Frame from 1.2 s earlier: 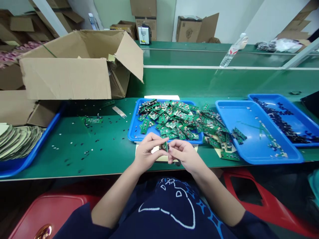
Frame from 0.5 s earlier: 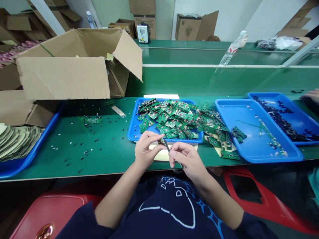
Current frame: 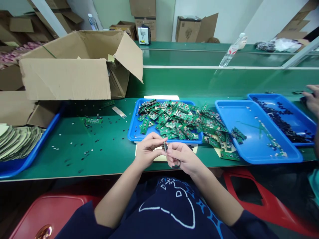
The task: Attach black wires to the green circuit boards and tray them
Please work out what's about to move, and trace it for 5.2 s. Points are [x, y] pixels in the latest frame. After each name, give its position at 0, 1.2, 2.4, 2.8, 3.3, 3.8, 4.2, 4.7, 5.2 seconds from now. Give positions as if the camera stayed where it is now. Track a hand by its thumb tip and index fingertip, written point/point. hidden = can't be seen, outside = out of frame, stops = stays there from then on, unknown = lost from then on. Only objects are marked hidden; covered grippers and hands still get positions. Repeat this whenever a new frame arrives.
green circuit board: [164, 146] [162, 145] [165, 145] [167, 144] [165, 143] [172, 155] [185, 153] [240, 139] [238, 138]
green circuit board: [145, 125] [145, 125] [145, 125] [145, 125] [145, 125] [145, 125] [145, 125] [145, 126] [159, 139]
thin black wire strip: [172, 158] [172, 138] [182, 156] [185, 155] [175, 152] [183, 144] [199, 129] [256, 128] [173, 139]
left hand: [167, 154]/[166, 140] [163, 151]/[168, 139] [166, 149]/[170, 138] [168, 151]/[173, 140] [165, 148]/[168, 138] [180, 148]/[179, 143] [184, 144]/[185, 148] [143, 132]/[141, 131] [163, 141]/[164, 141]
right hand: [166, 150]/[171, 156] [184, 142]/[180, 139] [168, 147]/[171, 155] [170, 149]/[173, 156] [172, 146]/[175, 146] [185, 147]/[190, 131] [196, 144]/[206, 130] [242, 135]/[261, 129] [166, 144]/[172, 124]

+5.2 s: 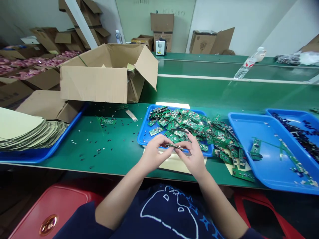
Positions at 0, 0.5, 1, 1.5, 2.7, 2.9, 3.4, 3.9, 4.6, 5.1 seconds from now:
green circuit board: [170, 145] [152, 133] [166, 148] [169, 155] [169, 157] [170, 157] [168, 143] [171, 149] [172, 146] [172, 150]
thin black wire strip: [182, 147] [172, 147] [173, 153] [190, 144] [177, 154] [177, 149] [183, 138] [182, 144] [177, 155] [175, 155]
left hand: [173, 148]/[173, 147] [162, 136]/[160, 134] [176, 150]/[170, 153] [175, 148]/[179, 150] [172, 146]/[174, 159] [172, 148]/[175, 162] [170, 149]/[176, 139] [174, 157]/[180, 145] [169, 150]/[176, 142] [174, 157]/[178, 144]
right hand: [175, 151]/[183, 132] [182, 151]/[178, 147] [177, 149]/[177, 139] [191, 144]/[189, 145] [178, 152]/[178, 146] [182, 149]/[179, 150] [191, 146]/[193, 135] [182, 153]/[180, 148] [181, 150]/[177, 156] [175, 153]/[177, 161]

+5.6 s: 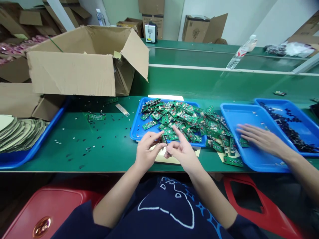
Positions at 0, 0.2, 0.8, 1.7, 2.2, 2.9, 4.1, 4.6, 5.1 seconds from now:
green circuit board: [164, 139] [165, 140] [167, 145] [163, 143] [167, 145] [170, 147] hidden [249, 149] [249, 149]
thin black wire strip: [167, 147] [168, 141] [169, 143] [167, 147] [170, 147] [172, 148] hidden hidden hidden
left hand: [165, 144]/[165, 131] [166, 146]/[167, 132] [167, 152]/[172, 141] [163, 148]/[168, 139] [165, 148]/[171, 140] [170, 152]/[176, 143] [182, 162]/[185, 157] [189, 156]/[191, 149] [190, 157]/[190, 152]
right hand: [167, 146]/[168, 134] [168, 145]/[168, 138] [173, 142]/[171, 143] [174, 152]/[168, 150] [170, 150]/[171, 157] [172, 151]/[174, 158] unknown

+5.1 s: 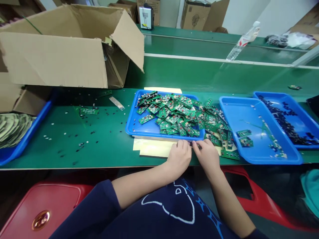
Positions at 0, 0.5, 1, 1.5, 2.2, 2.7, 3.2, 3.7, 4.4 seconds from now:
green circuit board: [147, 119] [147, 119] [147, 119] [147, 119] [147, 119] [147, 119] [147, 119] [148, 120] [163, 135]
thin black wire strip: [154, 156] [154, 156] [145, 159] [143, 156] [150, 155] [181, 149] [250, 154] [203, 156] [173, 137]
left hand: [188, 151]/[187, 146] [186, 154]/[190, 145] [141, 161]/[143, 147] [146, 152]/[145, 148] [139, 152]/[144, 151] [167, 166]/[166, 151] [152, 134]/[153, 128] [144, 122]/[147, 122] [161, 133]/[160, 138]
right hand: [194, 143]/[194, 146] [198, 148]/[200, 151] [147, 159]/[143, 156] [146, 159]/[141, 159] [163, 154]/[162, 155] [203, 142]/[205, 142] [244, 147]/[255, 148] [206, 146]/[206, 139] [168, 142]/[173, 138]

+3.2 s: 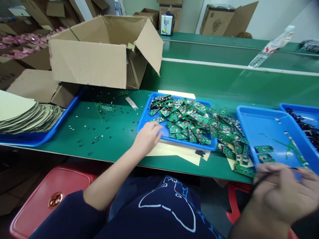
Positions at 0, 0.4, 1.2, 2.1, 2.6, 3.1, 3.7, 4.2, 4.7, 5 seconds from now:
green circuit board: [159, 120] [159, 122] [173, 138] [176, 147] [174, 153] [175, 152] [177, 153] [177, 153] [176, 161] [173, 144]
thin black wire strip: [272, 174] [214, 166] [183, 142] [195, 149] [195, 148] [196, 151] [195, 151] [196, 150] [191, 151] [191, 143]
left hand: [162, 135]/[163, 130] [156, 123]/[158, 124] [172, 136]/[171, 141] [181, 147]/[184, 144] [181, 148]/[187, 139] [181, 144]/[187, 138] [183, 144]/[189, 141] [183, 142]/[185, 147] [186, 153]/[183, 162] [180, 150]/[184, 140]
right hand: [265, 165]/[280, 167] [218, 156]/[220, 149] [179, 146]/[183, 142] [188, 147]/[184, 143] [190, 144]/[185, 144] [185, 146]/[183, 149] [186, 147]/[184, 152] [187, 147]/[186, 146] [190, 150]/[183, 151] [196, 147]/[192, 128]

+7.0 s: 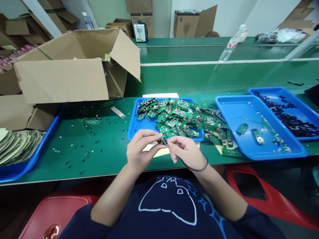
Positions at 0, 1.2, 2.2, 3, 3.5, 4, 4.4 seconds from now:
green circuit board: [162, 141] [161, 139] [164, 145] [166, 145] [166, 144] [170, 142] [168, 148]
thin black wire strip: [195, 169] [167, 144] [169, 133] [188, 153] [188, 156] [191, 156] [175, 137]
left hand: [166, 145]/[164, 137] [161, 145]/[159, 133] [166, 153]/[167, 141] [161, 148]/[168, 144] [169, 151]/[171, 142] [171, 147]/[172, 141] [171, 145]/[170, 141]
right hand: [167, 145]/[167, 148] [168, 147]/[171, 151] [179, 141]/[178, 139] [172, 146]/[172, 155] [170, 147]/[172, 155] [169, 148]/[175, 153] [178, 141]/[179, 124]

